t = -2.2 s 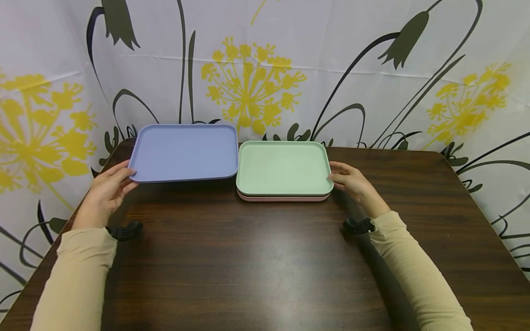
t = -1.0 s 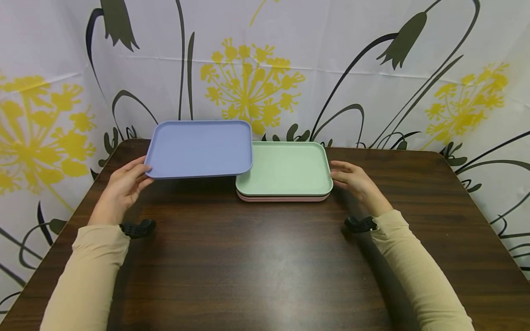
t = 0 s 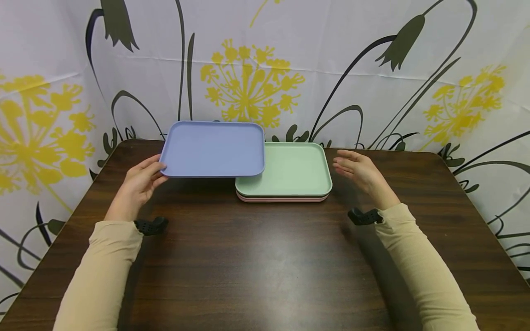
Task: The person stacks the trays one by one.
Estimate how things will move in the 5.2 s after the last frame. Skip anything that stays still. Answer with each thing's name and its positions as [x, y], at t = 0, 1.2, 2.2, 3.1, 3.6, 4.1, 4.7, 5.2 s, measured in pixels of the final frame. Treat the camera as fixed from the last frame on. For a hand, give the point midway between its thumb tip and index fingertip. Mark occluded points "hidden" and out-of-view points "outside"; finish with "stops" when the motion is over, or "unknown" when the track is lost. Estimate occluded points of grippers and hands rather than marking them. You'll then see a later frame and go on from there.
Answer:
blue plastic tray: [214, 149] [246, 153] [264, 158] [271, 159] [273, 162] [275, 161] [279, 160] [282, 162]
left hand: [158, 161] [189, 162] [207, 165] [214, 166] [216, 164] [217, 164] [222, 166] [226, 167]
right hand: [326, 157] [309, 158] [302, 162] [308, 162] [310, 163] [311, 162] [314, 164] [317, 165]

